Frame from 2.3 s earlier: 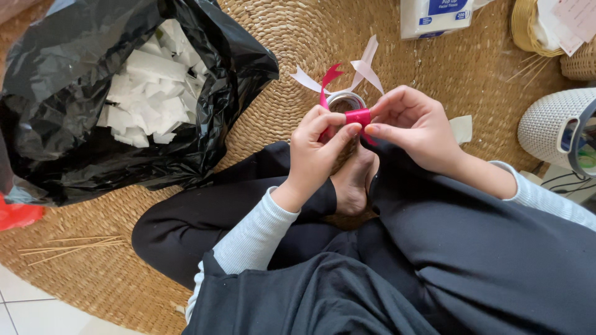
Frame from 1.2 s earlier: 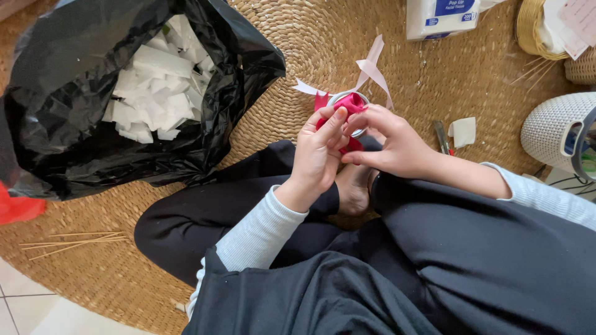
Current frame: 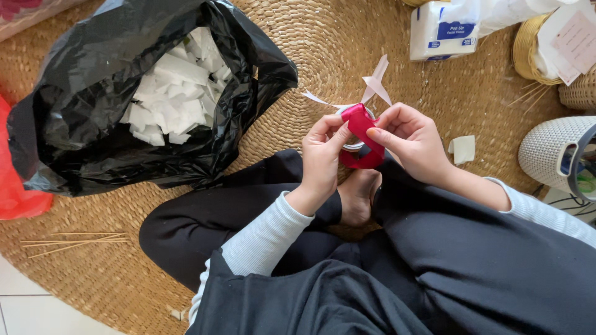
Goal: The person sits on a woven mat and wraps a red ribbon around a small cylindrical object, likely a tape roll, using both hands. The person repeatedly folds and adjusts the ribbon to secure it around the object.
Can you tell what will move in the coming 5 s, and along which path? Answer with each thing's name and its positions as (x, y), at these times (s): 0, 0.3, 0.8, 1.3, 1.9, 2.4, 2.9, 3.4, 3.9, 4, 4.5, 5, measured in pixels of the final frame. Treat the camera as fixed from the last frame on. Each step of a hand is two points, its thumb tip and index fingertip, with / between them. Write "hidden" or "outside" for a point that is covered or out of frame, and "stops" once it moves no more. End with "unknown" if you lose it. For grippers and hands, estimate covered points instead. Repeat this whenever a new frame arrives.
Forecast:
red satin ribbon: (359, 124) (359, 115) (349, 110) (317, 94) (326, 101) (343, 107) (358, 120) (359, 118) (359, 119) (358, 119) (355, 120) (352, 118)
left hand: (354, 122)/(351, 119) (350, 116)/(346, 115) (348, 117)/(343, 116) (318, 102)/(315, 105) (328, 111)/(320, 121) (344, 115)/(337, 118) (360, 124)/(353, 125) (352, 121)/(354, 126) (351, 121)/(353, 121) (353, 123)/(354, 121) (350, 121)/(349, 119) (345, 120)/(344, 118)
right hand: (368, 131)/(371, 125) (378, 127)/(382, 119) (376, 134)/(368, 133) (353, 144)/(356, 129) (375, 130)/(371, 130) (377, 142)/(379, 132) (367, 127)/(374, 108) (364, 118)/(365, 112) (364, 119)/(365, 116) (364, 119)/(366, 116) (355, 137)/(364, 113) (358, 140)/(365, 129)

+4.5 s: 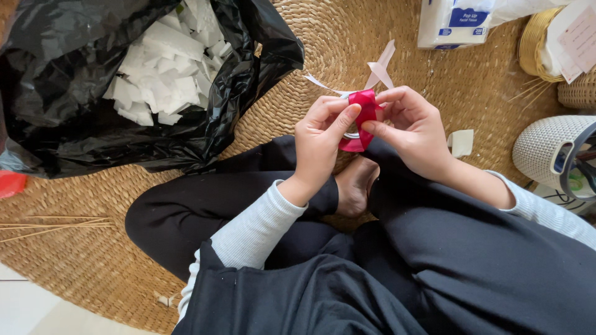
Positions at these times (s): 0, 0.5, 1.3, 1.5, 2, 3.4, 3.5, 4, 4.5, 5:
red satin ribbon: (363, 108) (360, 106) (392, 120) (395, 123) (393, 118) (359, 114) (360, 112) (359, 112) (360, 115) (368, 113)
left hand: (359, 108)/(357, 106) (354, 108)/(352, 105) (385, 138)/(379, 133) (390, 140)/(383, 135) (383, 136)/(380, 134) (351, 109)/(355, 109) (353, 106)/(356, 106) (352, 106)/(357, 106) (352, 112)/(355, 114) (361, 115)/(359, 115)
right hand: (361, 126)/(372, 101) (363, 129)/(371, 117) (393, 102)/(384, 101) (395, 105)/(385, 104) (401, 110)/(394, 99) (362, 140)/(354, 116) (361, 141)/(355, 114) (366, 137)/(363, 115) (377, 119)/(388, 96) (364, 121)/(371, 105)

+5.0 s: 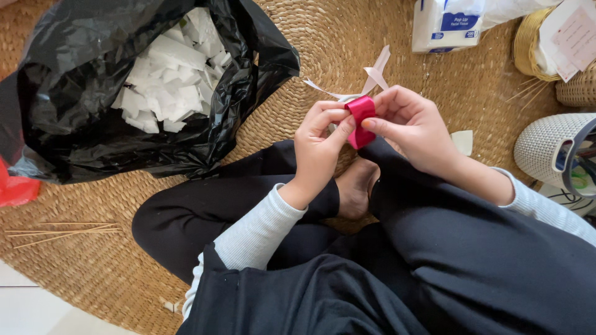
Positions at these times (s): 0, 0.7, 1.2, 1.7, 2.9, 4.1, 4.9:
left hand: (354, 117)/(353, 117) (353, 117)/(358, 121) (357, 116)/(356, 114) (360, 117)/(358, 109) (371, 132)/(368, 124) (354, 121)/(351, 117) (365, 124)/(362, 121)
right hand: (358, 122)/(365, 107) (356, 121)/(363, 108) (352, 130)/(362, 109) (356, 127)/(364, 115) (385, 108)/(374, 101) (384, 126)/(374, 103) (367, 129)/(369, 111)

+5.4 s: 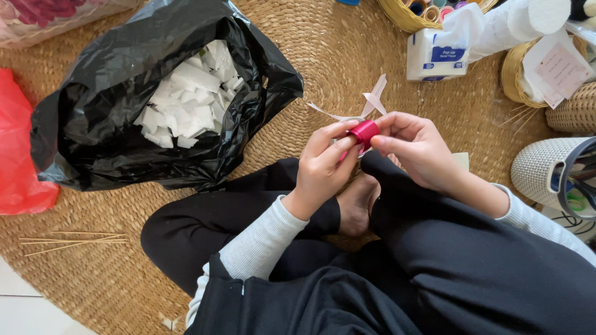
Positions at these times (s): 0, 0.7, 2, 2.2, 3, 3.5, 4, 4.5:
red satin ribbon: (364, 132) (369, 136) (348, 138) (348, 138) (360, 136) (359, 138) (354, 133) (361, 140)
left hand: (362, 138)/(361, 137) (362, 144)/(362, 136) (338, 124)/(340, 113) (340, 125)/(343, 115) (359, 142)/(361, 131) (358, 139)/(361, 128) (351, 139)/(335, 114) (369, 147)/(357, 136)
right hand: (368, 141)/(367, 130) (377, 135)/(376, 130) (357, 162)/(356, 158) (358, 158)/(356, 153) (376, 139)/(363, 117) (376, 148)/(364, 124) (377, 128)/(365, 124) (371, 140)/(368, 134)

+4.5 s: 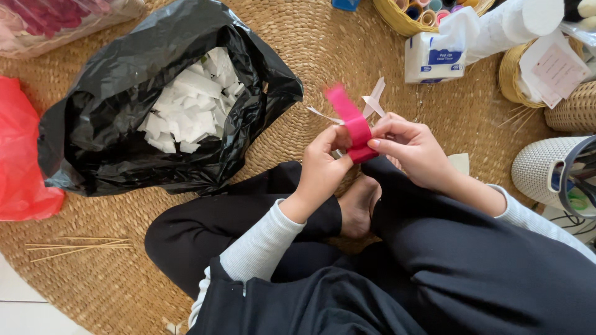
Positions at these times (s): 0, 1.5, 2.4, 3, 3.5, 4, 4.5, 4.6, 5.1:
red satin ribbon: (359, 144) (358, 138) (359, 132) (347, 134) (356, 143) (353, 147) (343, 146) (344, 148) (342, 136)
left hand: (367, 151)/(356, 141) (364, 154)/(355, 118) (356, 139)/(350, 117) (349, 138)/(346, 128) (348, 138)/(361, 145) (348, 136)/(351, 126) (339, 136)/(350, 121) (340, 132)/(351, 118) (334, 132)/(348, 116)
right hand: (369, 144)/(367, 138) (362, 155)/(363, 126) (362, 148)/(369, 130) (351, 153)/(352, 137) (362, 143)/(358, 129) (360, 148)/(361, 125) (355, 154)/(357, 140) (353, 157)/(353, 148) (354, 151)/(358, 123)

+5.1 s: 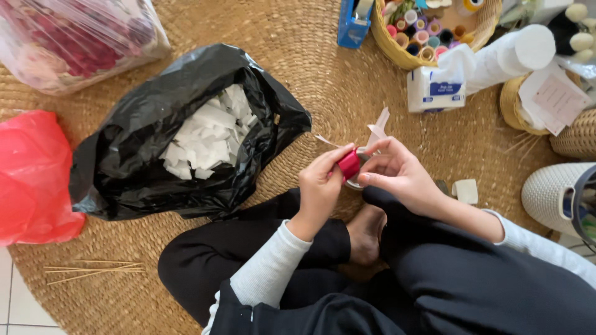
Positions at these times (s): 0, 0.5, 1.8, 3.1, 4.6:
red satin ribbon: (349, 165) (355, 164) (353, 166) (361, 169) (360, 177)
left hand: (342, 161)/(355, 146) (345, 162)/(362, 149) (357, 159)/(352, 146) (366, 174)/(362, 163) (358, 172)/(358, 166)
right hand: (361, 179)/(364, 152) (353, 177)/(352, 161) (363, 179)/(365, 171) (370, 172)/(363, 158) (363, 181)/(363, 174)

